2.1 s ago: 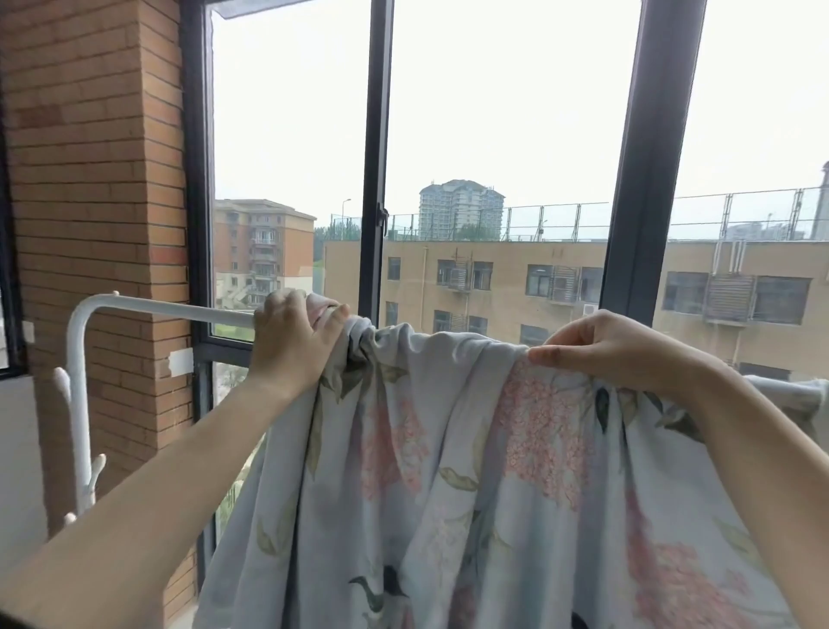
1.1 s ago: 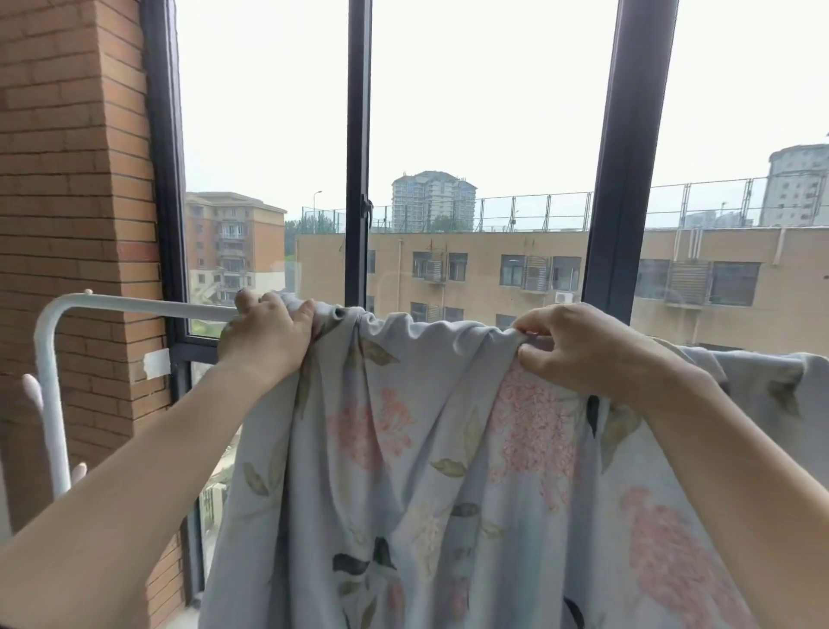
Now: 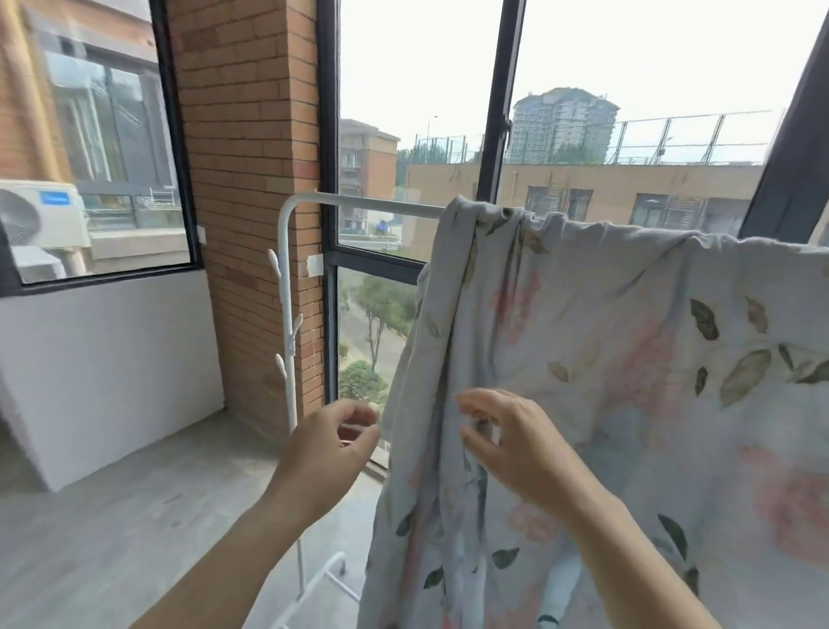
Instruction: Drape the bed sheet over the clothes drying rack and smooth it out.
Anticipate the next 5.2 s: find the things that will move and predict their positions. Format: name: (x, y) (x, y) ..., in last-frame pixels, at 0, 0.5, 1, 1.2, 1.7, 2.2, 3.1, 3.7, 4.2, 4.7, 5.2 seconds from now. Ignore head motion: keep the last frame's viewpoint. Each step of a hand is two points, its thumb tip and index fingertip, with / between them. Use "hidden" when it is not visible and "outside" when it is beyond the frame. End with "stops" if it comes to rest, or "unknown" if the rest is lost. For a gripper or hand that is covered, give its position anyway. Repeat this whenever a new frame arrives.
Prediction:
left hand: (378, 424)/(382, 418) (158, 459)/(166, 455) (141, 391)/(147, 389) (136, 372)/(141, 369) (118, 327)/(124, 326) (190, 301)/(193, 301) (283, 289)/(284, 289) (352, 299)/(353, 298) (398, 303)/(398, 302) (451, 319)/(452, 319) (505, 350)/(503, 351)
right hand: (461, 422)/(450, 395) (219, 455)/(222, 432) (180, 390)/(181, 378) (172, 374)/(174, 363) (144, 335)/(149, 331) (209, 306)/(210, 304) (288, 295)/(293, 295) (352, 305)/(358, 304) (390, 311)/(394, 307) (440, 325)/(447, 324) (479, 354)/(485, 347)

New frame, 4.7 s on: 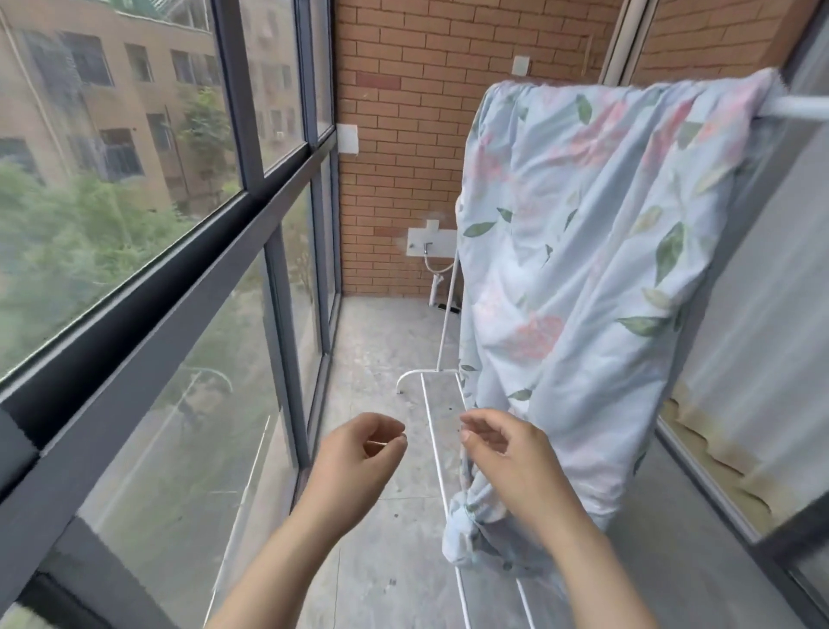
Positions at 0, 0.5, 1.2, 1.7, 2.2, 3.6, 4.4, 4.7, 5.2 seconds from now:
light blue floral bed sheet: (583, 298) (583, 298) (583, 298) (583, 298) (583, 298) (573, 257) (570, 241) (569, 235) (582, 270)
left hand: (401, 437)/(407, 430) (447, 332)/(451, 333) (466, 274)/(470, 274) (486, 261)/(490, 262) (460, 319)/(490, 303) (493, 275)/(487, 283) (480, 262)/(483, 275) (477, 264)/(476, 263) (454, 333)/(459, 325)
right hand: (464, 435)/(456, 418) (494, 350)/(491, 335) (497, 275)/(495, 268) (520, 274)/(529, 268) (493, 307)/(504, 304) (487, 318)/(484, 322) (493, 285)/(503, 276) (496, 272)/(502, 274) (472, 338)/(471, 345)

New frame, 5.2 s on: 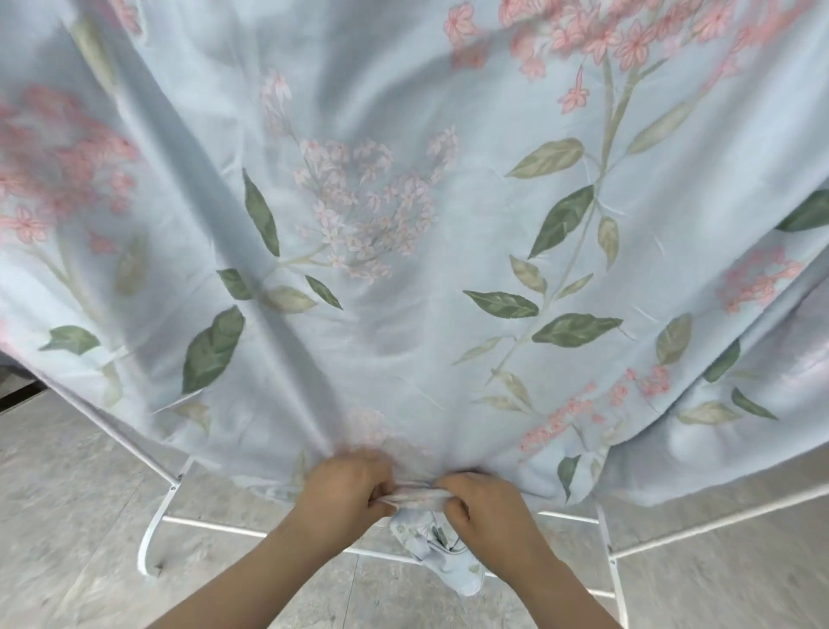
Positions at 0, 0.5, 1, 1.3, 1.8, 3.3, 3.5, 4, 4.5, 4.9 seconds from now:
light blue floral bed sheet: (421, 246) (419, 272) (422, 292) (406, 271) (410, 272) (424, 313) (424, 319) (428, 326) (430, 336) (430, 341)
left hand: (391, 517)/(383, 499) (387, 483)/(391, 465) (400, 432)/(397, 433) (401, 402)/(398, 401) (402, 419)/(398, 419) (397, 465)/(396, 465) (397, 469)/(397, 468) (396, 475)/(397, 476) stops
right hand: (453, 496)/(437, 495) (453, 453)/(439, 448) (448, 440)/(436, 429) (446, 419)/(437, 401) (446, 437)/(439, 419) (429, 477)/(423, 464) (430, 480)/(423, 468) stops

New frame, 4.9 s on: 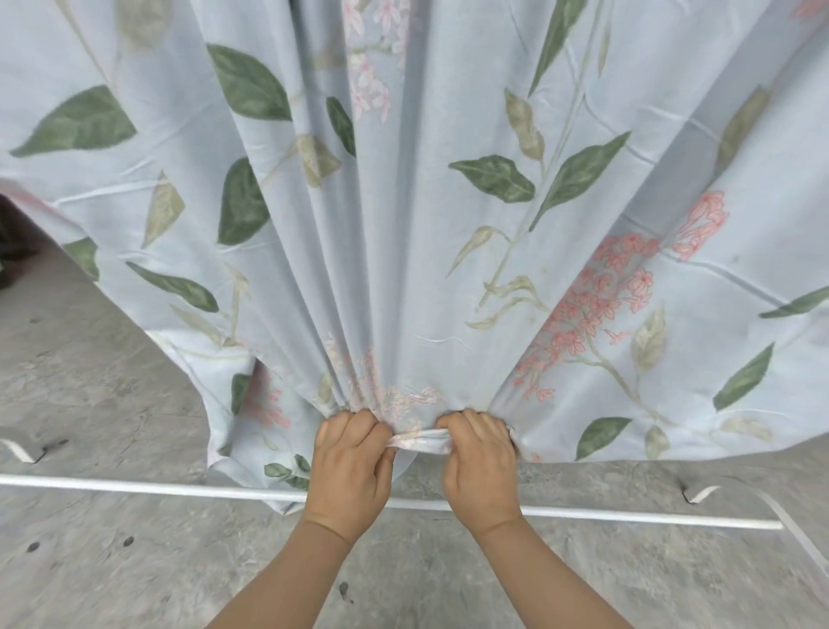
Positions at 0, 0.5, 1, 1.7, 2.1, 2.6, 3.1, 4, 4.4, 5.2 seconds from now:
light blue floral bed sheet: (421, 227) (437, 251) (432, 267) (455, 255) (490, 187) outside outside hidden hidden hidden
left hand: (385, 441)/(386, 445) (392, 457)/(393, 464) (391, 469)/(393, 473) (384, 479)/(388, 477) (415, 468)/(421, 437) (465, 135)/outside outside unknown
right hand: (457, 448)/(438, 430) (458, 463)/(438, 444) (458, 474)/(438, 457) (454, 474)/(448, 414) (480, 375)/(501, 281) (567, 141)/outside (526, 15)/outside unknown

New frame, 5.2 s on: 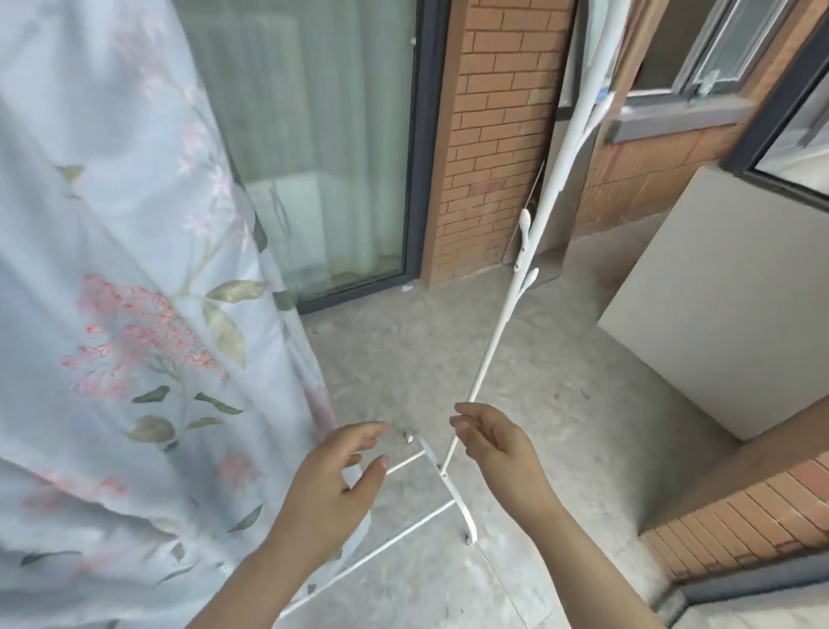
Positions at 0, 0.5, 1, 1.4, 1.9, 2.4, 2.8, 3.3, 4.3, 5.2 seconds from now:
light blue floral bed sheet: (136, 350) (136, 350) (136, 350) (136, 350) (136, 350) (136, 350) outside outside outside outside
left hand: (385, 455)/(390, 430) (392, 377)/(390, 355) (441, 355)/(432, 335) (411, 280)/(399, 246) (358, 201)/(349, 171) outside outside outside outside outside
right hand: (460, 424)/(452, 409) (426, 336)/(414, 325) (442, 301)/(433, 293) (413, 186)/(387, 175) (362, 103)/(359, 78) outside outside outside outside outside

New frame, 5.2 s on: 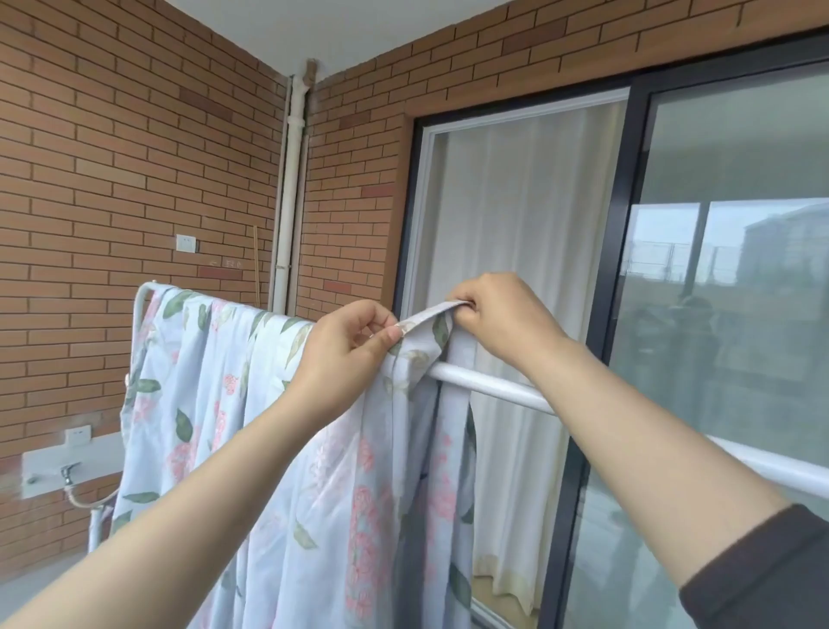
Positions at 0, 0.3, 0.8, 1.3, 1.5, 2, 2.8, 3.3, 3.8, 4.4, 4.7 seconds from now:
light blue floral bed sheet: (304, 467) (312, 458) (320, 626) (320, 626) (320, 626) (320, 626) (367, 601) (370, 608) (347, 606) outside outside
left hand: (398, 325)/(396, 337) (483, 410)/(480, 426) (541, 507)/(528, 511) outside outside outside/(480, 623) outside outside outside outside outside
right hand: (465, 312)/(461, 324) (559, 368)/(535, 382) (641, 387)/(595, 385) (706, 617)/(675, 610) outside (527, 602)/(514, 578) outside/(510, 625) outside outside outside outside

